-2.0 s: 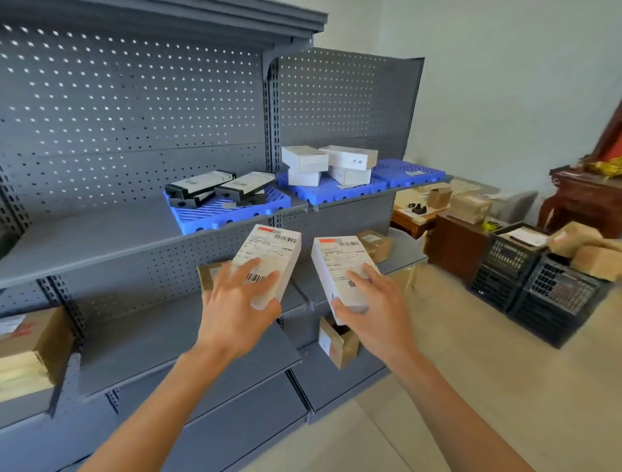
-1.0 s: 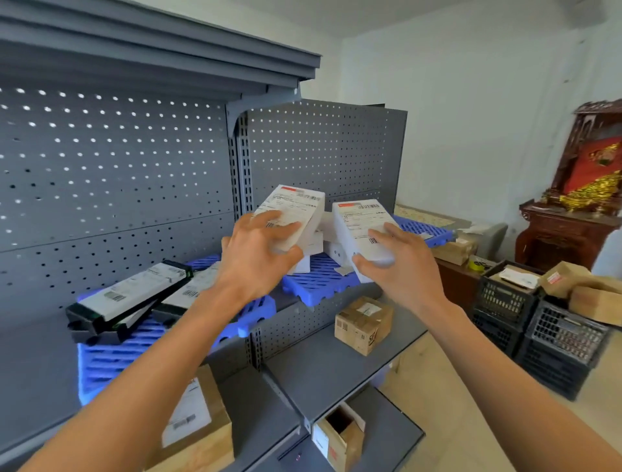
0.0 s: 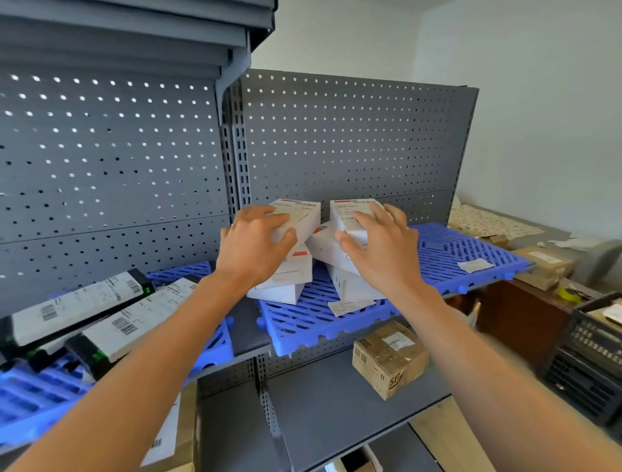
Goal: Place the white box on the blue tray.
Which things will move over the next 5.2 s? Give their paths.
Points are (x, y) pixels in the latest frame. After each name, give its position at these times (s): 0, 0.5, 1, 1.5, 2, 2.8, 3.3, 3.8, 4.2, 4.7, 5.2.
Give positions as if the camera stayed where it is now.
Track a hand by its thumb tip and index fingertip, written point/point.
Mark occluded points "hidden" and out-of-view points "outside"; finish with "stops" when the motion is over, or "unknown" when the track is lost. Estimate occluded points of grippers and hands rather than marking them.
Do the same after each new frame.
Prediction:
left hand: (294, 231)/(289, 217) (267, 273)/(263, 247) outside unknown
right hand: (341, 232)/(356, 218) (344, 273)/(346, 252) outside unknown

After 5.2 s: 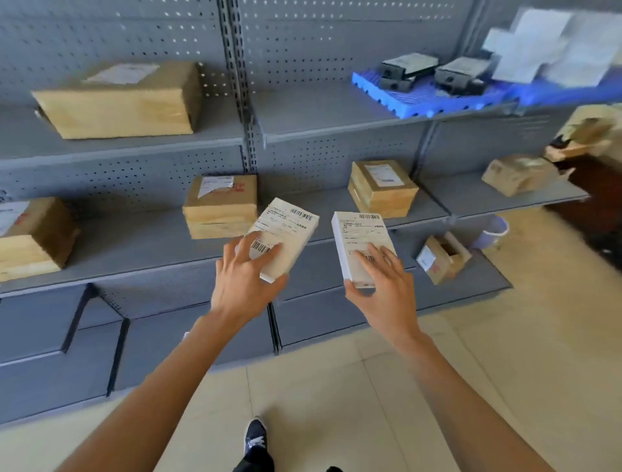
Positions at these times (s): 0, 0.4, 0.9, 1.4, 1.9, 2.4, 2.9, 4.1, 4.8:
flat white box with barcode label: (280, 237) (427, 211) (533, 159) outside outside outside outside (606, 64) (606, 64)
flat white box with barcode label: (363, 247) (522, 243) (619, 194) outside outside outside outside outside outside
left hand: (284, 277)/(280, 249) (426, 250)/(424, 220) (529, 188)/(528, 163) outside outside outside outside outside outside/(606, 130)
right hand: (347, 282)/(357, 254) (506, 268)/(517, 248) (594, 207)/(620, 186) outside outside outside outside outside outside/(619, 120)

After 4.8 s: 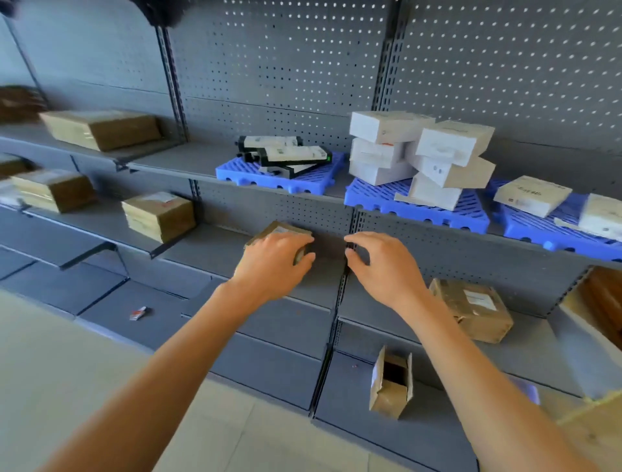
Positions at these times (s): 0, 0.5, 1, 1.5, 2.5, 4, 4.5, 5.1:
flat white box with barcode label: hidden (15, 196) (15, 196) (15, 196) (15, 196) (15, 196) (24, 193) outside
left hand: (313, 253)/(313, 238) (49, 283)/(54, 264) outside outside outside outside outside outside
right hand: (349, 250)/(345, 236) (111, 268)/(109, 252) outside outside outside outside/(6, 190) outside/(15, 194) outside

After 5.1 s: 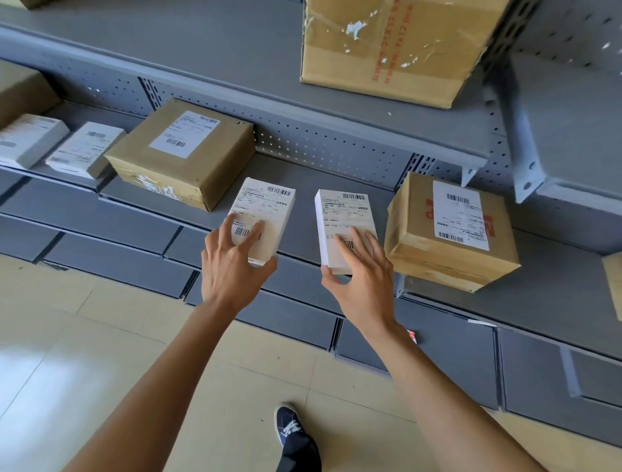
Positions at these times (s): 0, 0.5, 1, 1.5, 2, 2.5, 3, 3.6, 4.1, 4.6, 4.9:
flat white box with barcode label: (259, 219) (368, 290) outside outside outside outside hidden hidden hidden hidden hidden
flat white box with barcode label: (346, 229) (503, 319) outside outside outside hidden hidden hidden hidden hidden hidden
left hand: (276, 258)/(259, 223) (390, 354)/(371, 297) outside outside outside outside unknown
right hand: (327, 267)/(338, 240) (486, 390)/(496, 339) outside outside outside unknown

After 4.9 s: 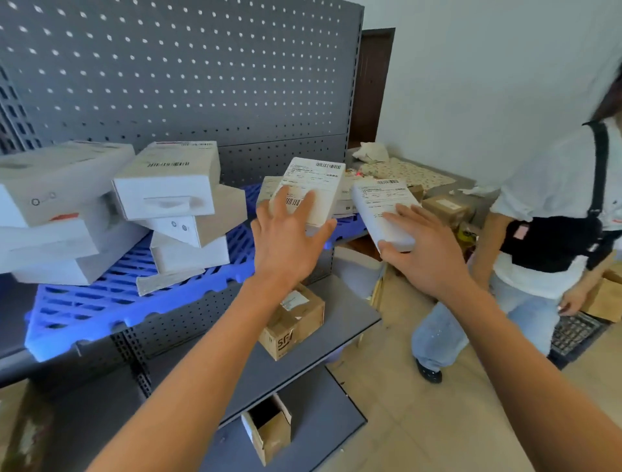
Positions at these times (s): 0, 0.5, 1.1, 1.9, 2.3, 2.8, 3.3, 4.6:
flat white box with barcode label: (308, 193) (287, 173) (293, 182) (296, 187) (296, 187) hidden hidden hidden
flat white box with barcode label: (387, 212) (347, 180) (328, 186) (334, 182) (334, 182) hidden hidden hidden
left hand: (330, 221)/(307, 193) (314, 191)/(286, 171) (333, 189)/(293, 179) (313, 243)/(295, 232) outside unknown
right hand: (383, 242)/(386, 212) (360, 200)/(356, 175) (358, 194)/(344, 178) (331, 227)/(317, 213) (204, 449)/(161, 420) unknown

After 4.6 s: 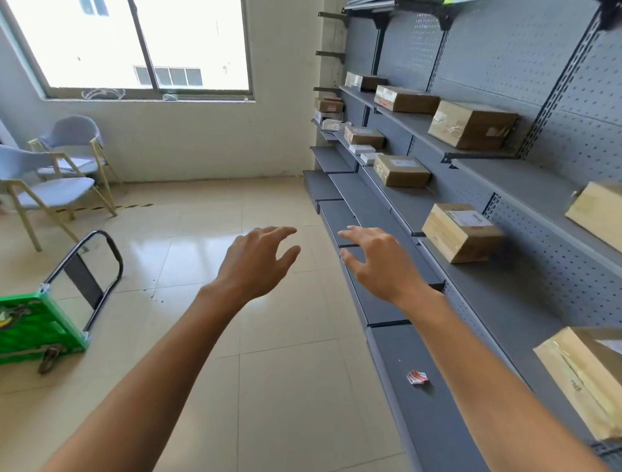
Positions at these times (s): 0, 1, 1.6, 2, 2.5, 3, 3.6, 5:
left hand: (296, 245)/(294, 227) (310, 155)/(306, 150) (302, 130)/(301, 127) (320, 121)/(319, 118) (319, 120)/(319, 118) (327, 121)/(329, 120) (351, 136)/(356, 134) (350, 151)/(358, 149)
right hand: (344, 251)/(341, 232) (333, 161)/(330, 153) (320, 137)/(320, 133) (336, 128)/(336, 124) (334, 128)/(335, 125) (340, 132)/(343, 131) (360, 147)/(364, 147) (349, 153)/(358, 154)

